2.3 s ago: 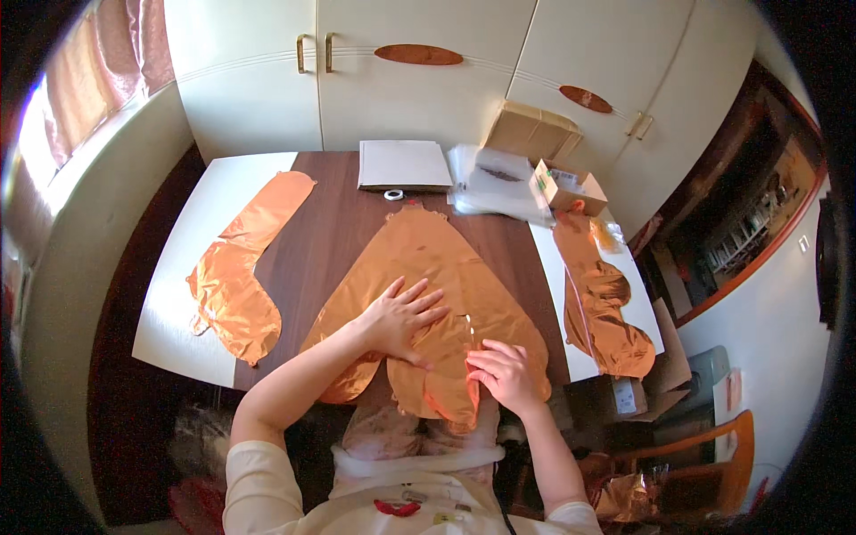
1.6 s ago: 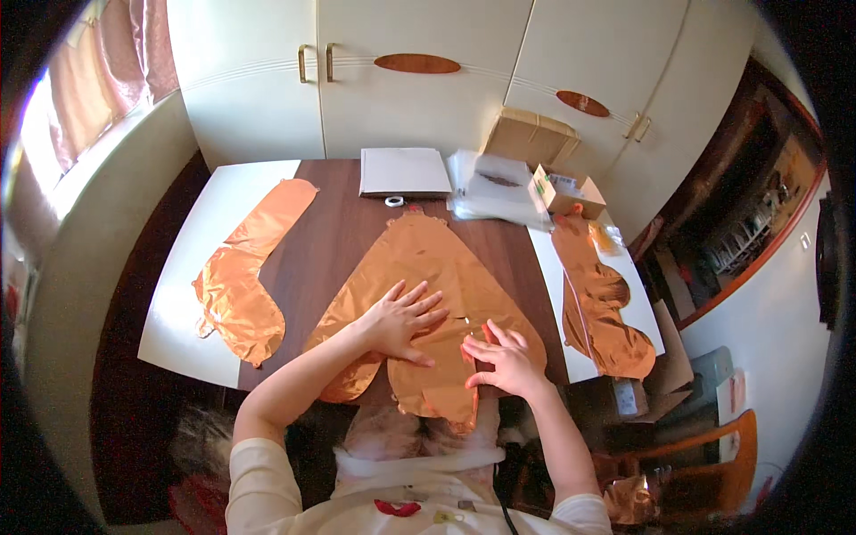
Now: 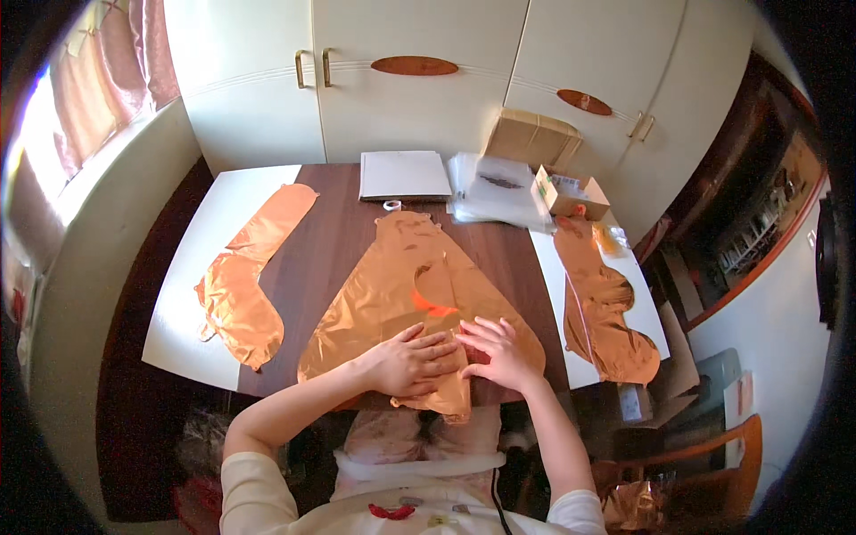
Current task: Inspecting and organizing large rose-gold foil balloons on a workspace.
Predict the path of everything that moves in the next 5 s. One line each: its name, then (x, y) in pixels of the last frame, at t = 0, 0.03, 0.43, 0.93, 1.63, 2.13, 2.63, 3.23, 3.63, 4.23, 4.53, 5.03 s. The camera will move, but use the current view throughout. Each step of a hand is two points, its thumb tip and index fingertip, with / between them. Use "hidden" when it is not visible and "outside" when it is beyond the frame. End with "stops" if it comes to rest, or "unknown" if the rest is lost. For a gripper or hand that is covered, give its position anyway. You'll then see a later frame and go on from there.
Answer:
left hand: (433, 386)/(457, 363) (433, 387)/(457, 363) (432, 387)/(456, 363) (446, 380)/(454, 354) (447, 363)/(453, 328) (450, 375)/(461, 332) (424, 378)/(442, 334) (414, 380)/(426, 335) unknown
right hand: (460, 375)/(458, 337) (461, 376)/(460, 340) (462, 394)/(464, 365) (464, 404)/(465, 366) (464, 397)/(463, 370) (464, 386)/(465, 364) (466, 385)/(465, 363) (464, 389)/(463, 365) (461, 389)/(458, 365) (462, 387)/(458, 368) (462, 392)/(458, 370) (479, 364)/(477, 343)

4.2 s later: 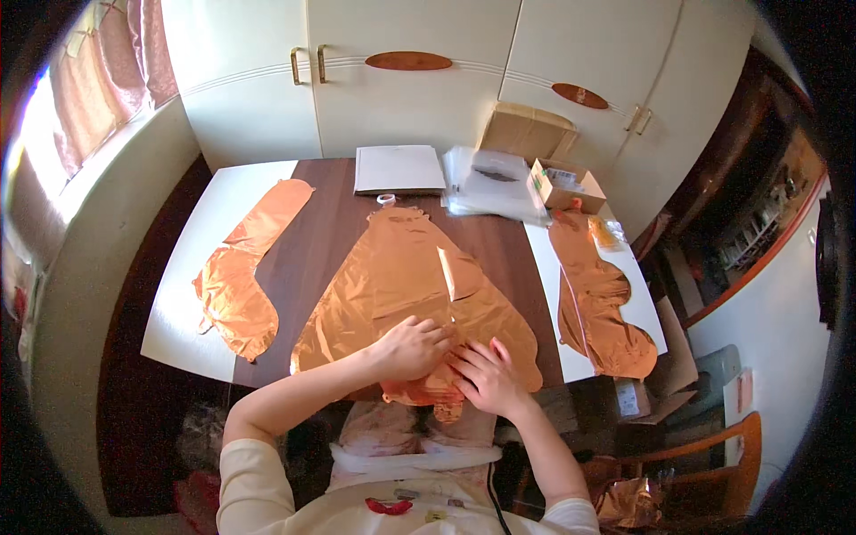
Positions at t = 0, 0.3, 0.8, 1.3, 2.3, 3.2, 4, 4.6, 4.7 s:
left hand: (441, 363)/(452, 341) (441, 363)/(451, 333) (438, 371)/(451, 331) (442, 373)/(454, 333) (381, 329)/(378, 287) (395, 329)/(397, 293) (435, 344)/(429, 292) (431, 323)/(426, 287) (435, 294)/(427, 274)
right hand: (457, 380)/(453, 361) (456, 385)/(453, 362) (473, 356)/(471, 336) (477, 272)/(473, 270) (442, 288)/(444, 265) (430, 288)/(433, 268) (507, 333)/(523, 306) (461, 323)/(469, 297) (435, 326)/(444, 300)

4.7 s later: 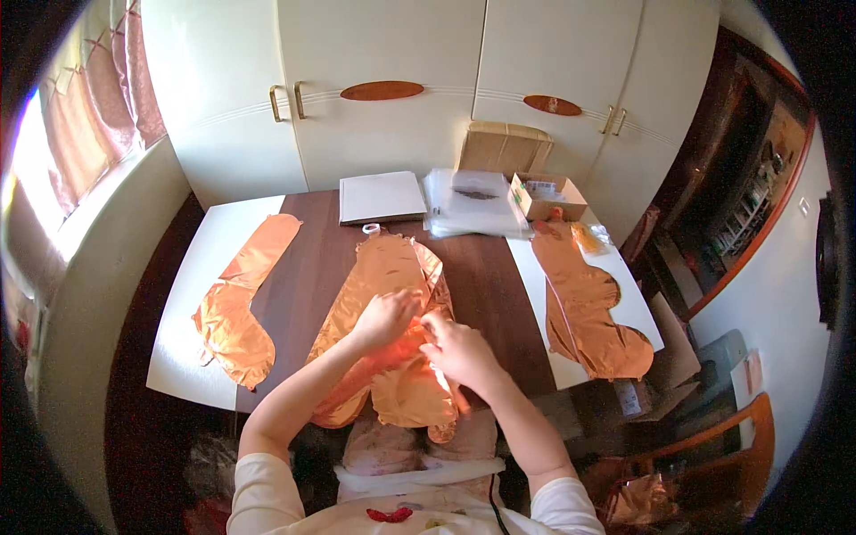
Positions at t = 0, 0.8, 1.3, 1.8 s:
left hand: (423, 316)/(415, 296) (429, 274)/(420, 256) (435, 317)/(437, 286) (428, 320)/(435, 294)
right hand: (424, 346)/(430, 320) (421, 344)/(419, 320) (447, 348)/(442, 324) (455, 352)/(448, 338)

